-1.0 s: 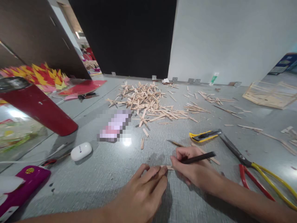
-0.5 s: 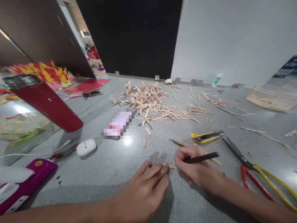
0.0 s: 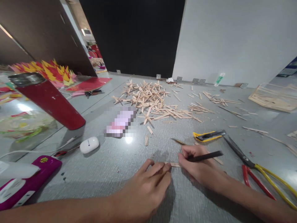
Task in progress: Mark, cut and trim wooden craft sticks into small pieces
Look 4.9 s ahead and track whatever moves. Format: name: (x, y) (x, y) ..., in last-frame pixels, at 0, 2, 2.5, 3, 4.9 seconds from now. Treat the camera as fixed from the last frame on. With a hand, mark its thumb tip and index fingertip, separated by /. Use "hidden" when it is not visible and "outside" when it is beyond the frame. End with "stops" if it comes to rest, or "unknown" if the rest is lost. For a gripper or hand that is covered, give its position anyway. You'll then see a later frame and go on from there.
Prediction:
black pen: (205, 157) hidden (250, 135) hidden hidden
left hand: (161, 183)/(171, 175) (149, 179)/(174, 165) (154, 179)/(173, 161) (151, 180)/(171, 174) (156, 177)/(172, 179)
right hand: (176, 156)/(189, 167) (230, 113)/(230, 108) (236, 132)/(237, 127) unknown

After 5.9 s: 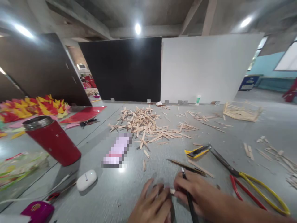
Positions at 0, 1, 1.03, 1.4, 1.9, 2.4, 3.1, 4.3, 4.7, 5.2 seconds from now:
black pen: (189, 196) (195, 170) (195, 171) (194, 173) (194, 173) (194, 174) (192, 171) (195, 174) stops
left hand: (162, 204)/(171, 203) (173, 217)/(173, 200) (173, 217)/(174, 200) (172, 219)/(173, 201) outside/(176, 214) (172, 222)/(177, 211) (172, 220)/(174, 214) (171, 220)/(174, 205) (171, 216)/(173, 204) (171, 219)/(174, 204)
right hand: (178, 191)/(178, 194) (166, 178)/(182, 187) (166, 178)/(182, 187) (168, 179)/(182, 190) (167, 180)/(182, 190) (167, 181)/(183, 191) (166, 179)/(181, 190) (170, 182)/(184, 189) (172, 182)/(185, 190) (174, 181)/(187, 187)

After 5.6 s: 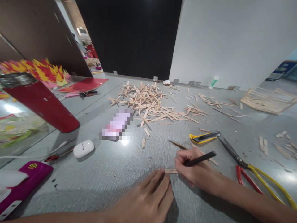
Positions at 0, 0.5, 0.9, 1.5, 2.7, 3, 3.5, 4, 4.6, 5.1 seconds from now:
black pen: (199, 159) (199, 159) (198, 160) (196, 161) (196, 162) (196, 161) (197, 159) (198, 156) (213, 145) (196, 122)
left hand: (167, 198)/(170, 186) (166, 199)/(170, 187) (169, 202)/(171, 186) (169, 200)/(171, 185) (165, 200)/(171, 186) (166, 199)/(170, 186) (166, 198)/(170, 186) (165, 199)/(170, 186) (154, 192)/(171, 175) (155, 187)/(169, 175)
right hand: (175, 165)/(186, 174) (174, 164)/(187, 174) (168, 163)/(182, 174) (168, 163)/(183, 174) (170, 166)/(185, 174) (171, 166)/(184, 174) (173, 165)/(187, 173) (172, 165)/(185, 171) (187, 134)/(189, 135) (212, 126)/(204, 126)

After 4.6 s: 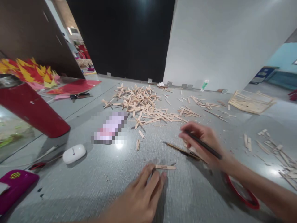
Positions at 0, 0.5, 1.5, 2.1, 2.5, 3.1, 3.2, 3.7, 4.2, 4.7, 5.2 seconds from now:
black pen: (202, 144) (188, 123) (189, 127) stops
yellow utility knife: (196, 138) (196, 138) (230, 140) (220, 175) (214, 176) (209, 178) (213, 179) (237, 151) (208, 179) (209, 183) (210, 185)
flat wooden craft stick: (165, 167) (159, 174) (163, 168) (168, 169) (166, 169) (167, 170) (166, 168) (164, 169) stops
left hand: (149, 194)/(165, 175) (149, 188)/(164, 175) (157, 207)/(173, 186) (169, 205)/(178, 185) (167, 210)/(176, 181) (164, 207)/(177, 181) (162, 205)/(175, 182) (159, 200)/(173, 186) (165, 203)/(175, 183) stops
right hand: (179, 134)/(181, 135) (202, 127)/(195, 126) (211, 137)/(212, 138) (182, 159)/(177, 163) (174, 165)/(171, 166) (171, 167)/(176, 184) (180, 164)/(178, 168) (214, 143)/(201, 159) (176, 171)/(173, 172) (177, 169)/(172, 172) (175, 167)/(177, 183)

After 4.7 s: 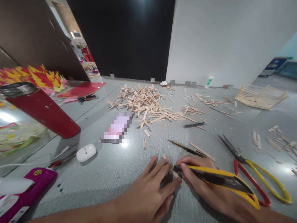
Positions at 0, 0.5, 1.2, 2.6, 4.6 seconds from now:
yellow utility knife: (216, 180) (217, 182) (214, 198) (218, 188) (220, 192)
left hand: (172, 198)/(182, 180) (172, 197)/(183, 179) (179, 213)/(182, 175) (175, 205)/(181, 176) (171, 202)/(180, 174)
right hand: (184, 167)/(179, 170) (182, 164)/(184, 179) (179, 169)/(185, 181) (177, 166)/(185, 179) (176, 167)/(186, 179)

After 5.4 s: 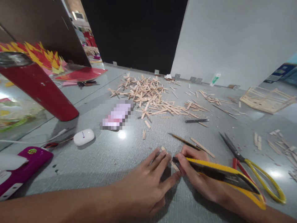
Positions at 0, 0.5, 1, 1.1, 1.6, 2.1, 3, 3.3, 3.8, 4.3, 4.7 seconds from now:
yellow utility knife: (220, 176) (217, 174) (217, 175) (217, 177) (217, 185) (220, 186) (216, 180) (218, 187) (218, 175) (215, 176) (217, 184)
left hand: (167, 197)/(182, 168) (168, 198)/(183, 168) (167, 198)/(182, 169) (166, 195)/(182, 169) (165, 191)/(181, 168) (165, 193)/(180, 169) (166, 192)/(181, 168) (167, 189)/(180, 168) (164, 193)/(183, 168) (165, 192)/(182, 167) (166, 190)/(180, 167)

